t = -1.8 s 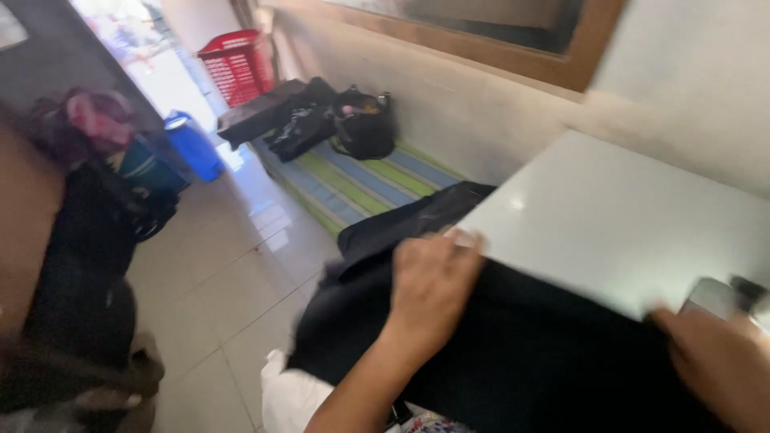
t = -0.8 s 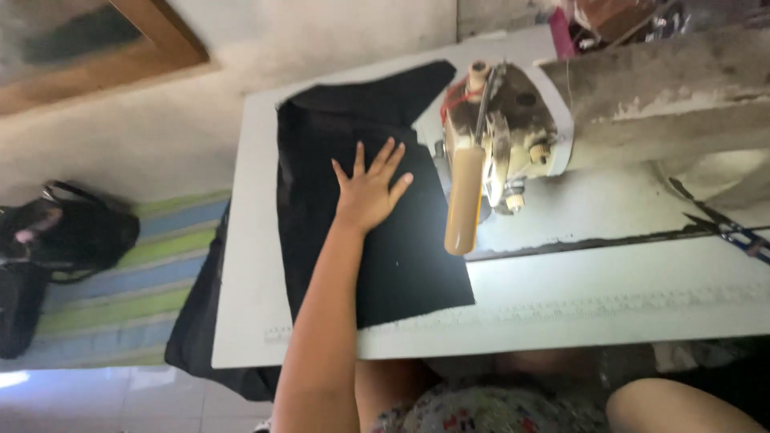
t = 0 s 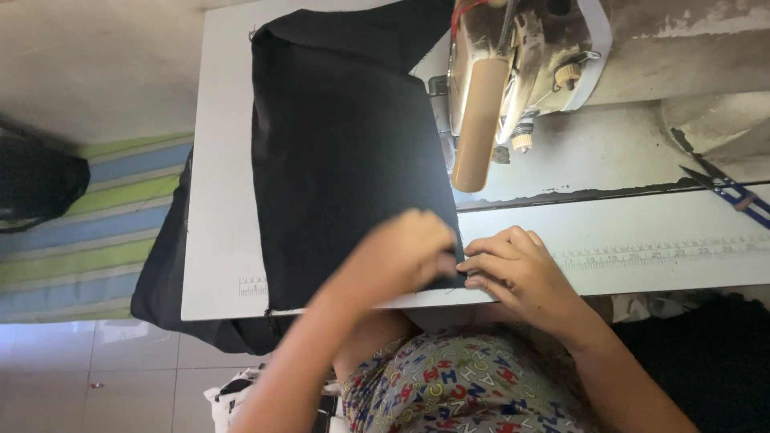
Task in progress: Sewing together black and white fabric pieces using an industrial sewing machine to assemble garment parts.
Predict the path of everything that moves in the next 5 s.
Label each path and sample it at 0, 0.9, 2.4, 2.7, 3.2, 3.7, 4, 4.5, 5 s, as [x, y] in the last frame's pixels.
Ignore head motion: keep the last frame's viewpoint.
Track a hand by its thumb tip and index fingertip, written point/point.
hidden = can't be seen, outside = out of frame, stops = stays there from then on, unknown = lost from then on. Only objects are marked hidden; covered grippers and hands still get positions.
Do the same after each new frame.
black fabric piece with white print: [351, 162] [352, 172] [355, 184] [358, 179] [352, 172] [354, 175] [352, 173] [350, 168] [354, 174]
blue thread snips: [731, 195] [731, 195] [731, 195] [731, 195] [721, 191] [510, 205] [488, 201] [447, 193] [448, 194]
left hand: [445, 253]/[436, 248] [419, 295]/[438, 276] [427, 169]/[435, 147] [429, 151]/[427, 152] [438, 212]/[436, 169] [438, 213]/[443, 173] [435, 209]/[444, 172] [451, 232]/[448, 172] [445, 213]/[440, 213]
right hand: [467, 282]/[460, 271] [468, 283]/[471, 269] [481, 298]/[462, 300] [478, 294]/[463, 300] [715, 194]/[723, 184] [516, 221]/[525, 214] [488, 217]/[497, 219] [476, 209]/[481, 220] [473, 209]/[474, 231]

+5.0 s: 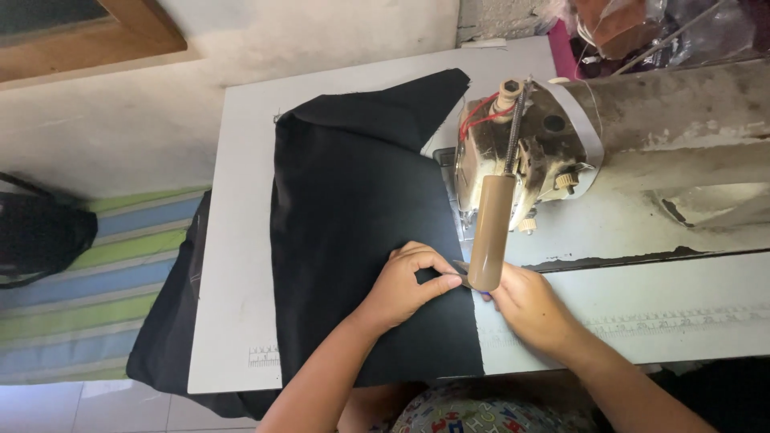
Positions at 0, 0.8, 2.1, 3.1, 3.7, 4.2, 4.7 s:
blue thread snips: [469, 277] [469, 275] [466, 275] [481, 365] hidden hidden hidden
left hand: [460, 280]/[454, 279] [455, 291]/[458, 246] [460, 296]/[461, 244] [447, 271]/[442, 229] [447, 258]/[445, 221] [446, 246]/[444, 210] [442, 246]/[448, 212]
right hand: [487, 276]/[488, 297] [496, 271]/[499, 276] [496, 275]/[495, 280] [487, 377]/[468, 330] outside/[471, 427] [481, 429]/[467, 417] [499, 249]/[499, 245]

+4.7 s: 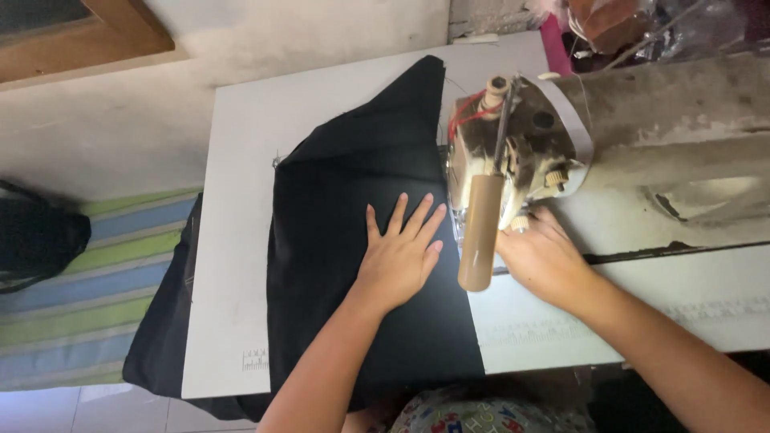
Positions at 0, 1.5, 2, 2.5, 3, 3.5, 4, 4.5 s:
black fabric piece with white print: [365, 247] [363, 240] [364, 240] [362, 239] [365, 239] [373, 250] outside [385, 313]
left hand: [437, 244]/[442, 210] [447, 252]/[446, 209] [450, 256]/[448, 210] [448, 257]/[446, 209] [449, 258]/[447, 209] [310, 328]/[288, 316] outside [411, 252]/[397, 214]
right hand: [495, 247]/[495, 243] [477, 248]/[462, 240] [482, 233]/[485, 220] [476, 246]/[464, 237] [501, 241]/[494, 240] [409, 266]/[382, 242] [229, 409]/[233, 405] [497, 415]/[489, 359]

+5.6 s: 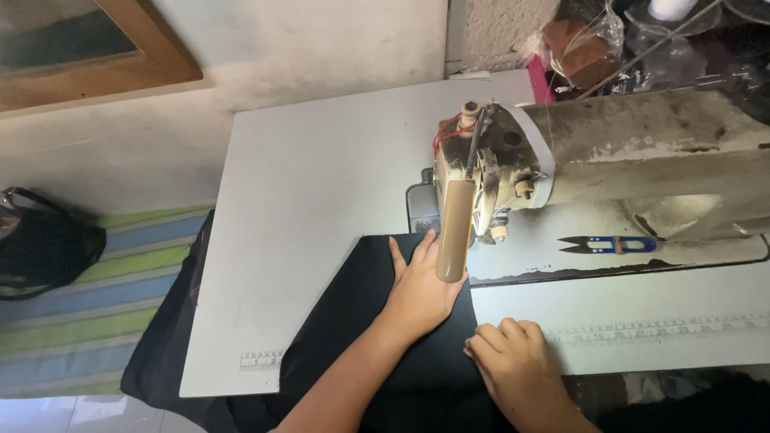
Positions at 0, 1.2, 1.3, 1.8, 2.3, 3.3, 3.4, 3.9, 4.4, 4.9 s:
black fabric piece with white print: [385, 343] [390, 336] [388, 330] [378, 304] [374, 304] [365, 267] [362, 265] [364, 251] [362, 240] [352, 243]
left hand: [463, 273]/[460, 241] [453, 342]/[467, 307] [451, 334]/[465, 300] [438, 292]/[455, 266] [450, 338]/[462, 302] [456, 338]/[464, 304] [454, 331]/[462, 301] [438, 287]/[453, 271] [468, 327]/[468, 281] [439, 287]/[452, 264]
right hand: [469, 346]/[478, 354] [475, 367]/[473, 356] [474, 365]/[472, 354] [464, 343]/[460, 328] [477, 372]/[469, 355] [483, 361]/[477, 340] [485, 356]/[478, 340] [475, 322]/[474, 317] [482, 304]/[470, 287] [486, 297]/[469, 278]

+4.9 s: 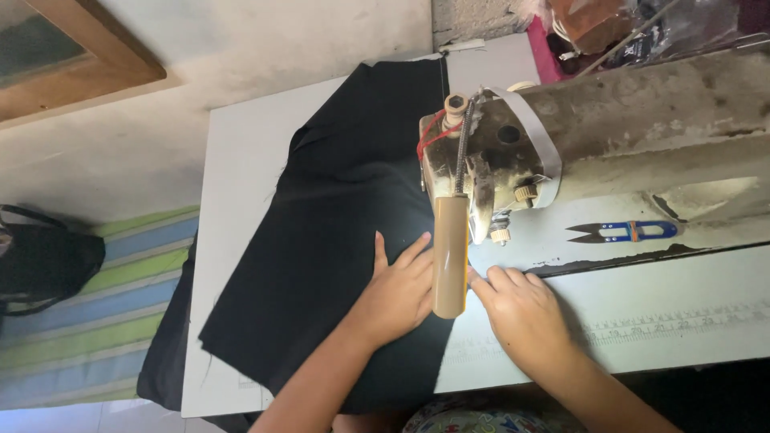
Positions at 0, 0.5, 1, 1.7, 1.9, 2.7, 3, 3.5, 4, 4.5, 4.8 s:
black fabric piece with white print: [343, 247] [331, 217] [326, 236] [352, 285] [359, 296] [312, 257] [327, 303] [316, 335] [292, 362] [318, 360] [370, 364]
blue thread snips: [624, 231] [624, 231] [632, 238] [552, 253] [533, 256] [722, 301] stops
left hand: [439, 288]/[452, 262] [419, 236]/[437, 219] [421, 228]/[409, 189] [440, 261]/[392, 260] [340, 310]/[324, 295] [260, 316]/[242, 330] [280, 294]/[261, 277] [238, 354]/[236, 321] [296, 305]/[273, 268] [445, 347]/[425, 302] [404, 330]/[411, 292]
right hand: [490, 295]/[471, 275] [565, 266]/[534, 237] [651, 261]/[637, 239] [461, 248]/[469, 251] [533, 256]/[549, 267] [320, 379]/[323, 350] [327, 300]/[316, 271] [370, 335]/[339, 329] [522, 320]/[500, 305] [507, 302]/[507, 267] [528, 319]/[485, 278]

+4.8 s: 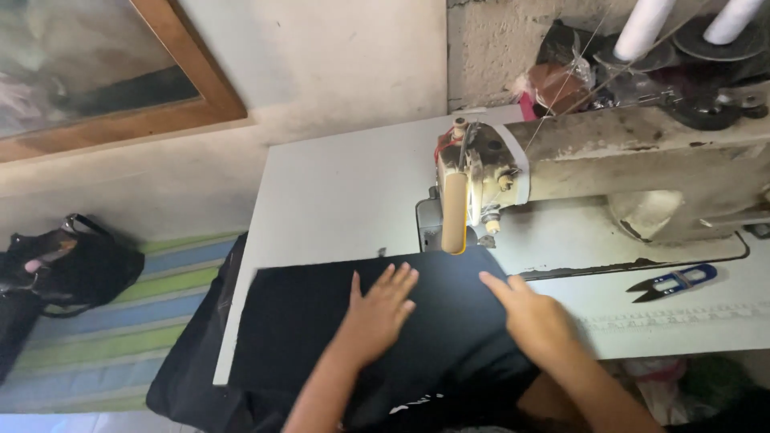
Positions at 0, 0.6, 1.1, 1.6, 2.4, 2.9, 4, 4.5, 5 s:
black fabric piece with white print: [385, 337] [467, 319] [457, 317] [458, 313] [440, 275] [446, 277] [438, 273] [438, 269] [454, 270]
left hand: [416, 307]/[424, 277] [471, 289]/[461, 251] [467, 283]/[460, 247] [456, 304]/[468, 282] [460, 266]/[471, 246] [463, 292]/[468, 273] [439, 272]/[455, 258] [447, 280]/[456, 259] [445, 278]/[458, 272]
right hand: [520, 307]/[484, 274] [606, 275]/[567, 242] [601, 264]/[566, 237] [597, 263]/[564, 232] unknown

